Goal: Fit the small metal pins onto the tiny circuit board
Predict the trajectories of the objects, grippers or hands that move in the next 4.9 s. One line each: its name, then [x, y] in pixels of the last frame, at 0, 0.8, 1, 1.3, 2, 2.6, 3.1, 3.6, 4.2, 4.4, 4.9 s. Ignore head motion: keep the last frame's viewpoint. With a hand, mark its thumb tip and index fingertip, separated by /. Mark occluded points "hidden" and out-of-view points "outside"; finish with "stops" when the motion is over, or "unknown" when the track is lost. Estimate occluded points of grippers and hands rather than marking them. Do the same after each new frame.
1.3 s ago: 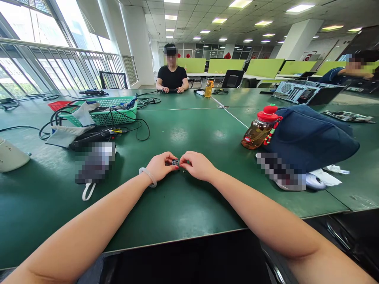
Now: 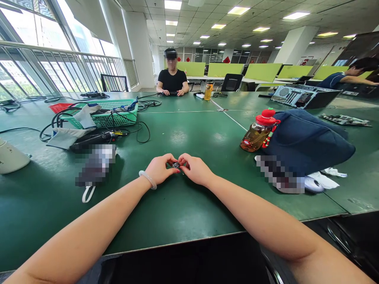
small metal pin: [184, 174] [184, 174] [184, 174] [184, 173] [185, 168] [181, 164] hidden hidden hidden hidden hidden
left hand: [180, 171]/[176, 165] [180, 165]/[177, 163] [179, 162]/[176, 161] [180, 165]/[176, 164] [179, 170]/[177, 166] [181, 173]/[177, 167] [181, 173]/[178, 168] [180, 167]/[180, 163] stops
right hand: [182, 167]/[179, 164] [182, 163]/[178, 161] [183, 168]/[181, 164] [184, 173]/[185, 173] [190, 168]/[187, 168] [185, 162]/[184, 165] [182, 166]/[181, 166] [180, 167]/[181, 166] stops

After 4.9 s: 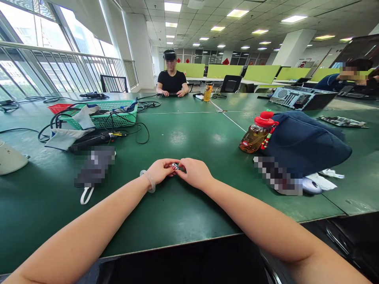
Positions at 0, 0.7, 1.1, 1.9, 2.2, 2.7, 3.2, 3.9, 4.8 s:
left hand: [180, 169]/[181, 163] [179, 166]/[180, 161] [177, 164]/[178, 161] [180, 166]/[181, 162] [146, 153]/[147, 149] unknown
right hand: [177, 170]/[181, 169] [178, 169]/[181, 169] [178, 168]/[182, 168] [176, 171]/[180, 169] [179, 165]/[181, 165] [183, 162]/[182, 164] [183, 163]/[182, 165] [178, 175]/[177, 167] [180, 178]/[172, 166]

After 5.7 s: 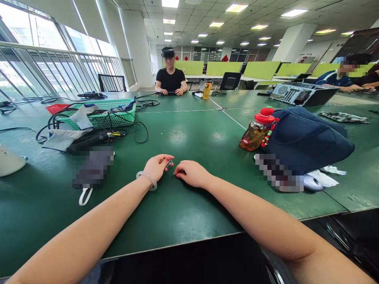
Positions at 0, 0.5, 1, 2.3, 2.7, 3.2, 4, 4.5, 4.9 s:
left hand: [170, 158]/[173, 159] [176, 165]/[178, 160] [178, 168]/[181, 160] [172, 167]/[176, 165] [174, 167]/[175, 163] [180, 174]/[176, 167] [178, 170]/[177, 166] [171, 167]/[170, 164] [171, 167]/[170, 163]
right hand: [177, 175]/[175, 176] [183, 163]/[179, 164] [181, 163]/[180, 166] [184, 178]/[183, 176] [180, 178]/[181, 178] [178, 166]/[178, 168] [179, 165]/[182, 171] [174, 175]/[176, 174] [173, 174]/[178, 172]

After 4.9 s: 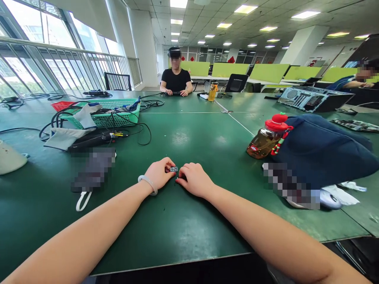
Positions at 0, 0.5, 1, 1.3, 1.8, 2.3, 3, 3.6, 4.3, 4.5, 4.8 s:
left hand: [174, 173]/[173, 169] [174, 171]/[174, 168] [174, 171]/[174, 168] [177, 174]/[175, 170] [180, 178]/[178, 174] [173, 172]/[173, 169] [182, 176]/[176, 170] [180, 175]/[176, 170] [181, 177]/[178, 172] stops
right hand: [176, 181]/[181, 179] [179, 180]/[180, 179] [178, 176]/[182, 180] [182, 172]/[183, 176] [181, 173]/[182, 176] [174, 186]/[175, 188] [181, 171]/[184, 172] [185, 175]/[183, 170] [187, 174]/[189, 177] [186, 173]/[189, 176] [186, 172]/[188, 173]

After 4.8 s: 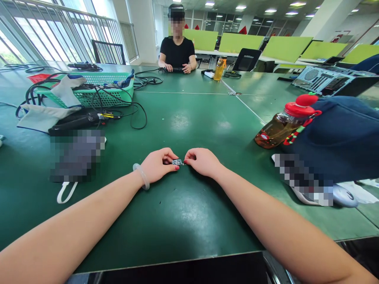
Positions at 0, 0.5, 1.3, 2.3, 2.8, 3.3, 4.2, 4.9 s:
left hand: [180, 168]/[177, 162] [179, 166]/[177, 160] [181, 170]/[177, 163] [180, 163]/[182, 158] [149, 149]/[154, 146] unknown
right hand: [186, 161]/[187, 163] [189, 167]/[190, 168] [186, 161]/[185, 163] [177, 167]/[182, 165] [181, 161]/[186, 163] [190, 155]/[190, 160] [181, 169]/[181, 159] [185, 166]/[182, 168]

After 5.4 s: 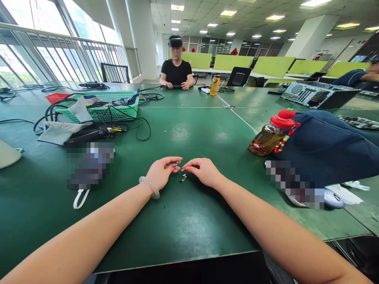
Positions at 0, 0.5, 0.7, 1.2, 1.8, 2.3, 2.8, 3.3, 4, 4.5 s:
tiny blue circuit board: [176, 164] [181, 168] [182, 169] [180, 171] [174, 167] stops
left hand: [177, 165]/[182, 160] [180, 172]/[186, 162] [182, 173]/[188, 164] [182, 176]/[188, 161] [178, 170]/[181, 167] [180, 174]/[181, 169] [182, 174]/[181, 168] [179, 172]/[180, 168] stops
right hand: [185, 168]/[182, 170] [185, 167]/[183, 171] [185, 168]/[184, 171] [183, 170]/[182, 173] [185, 174]/[185, 176] [186, 167]/[186, 170] [183, 168]/[185, 170] [184, 177]/[185, 178] [186, 178]/[186, 176] [181, 176]/[184, 178]

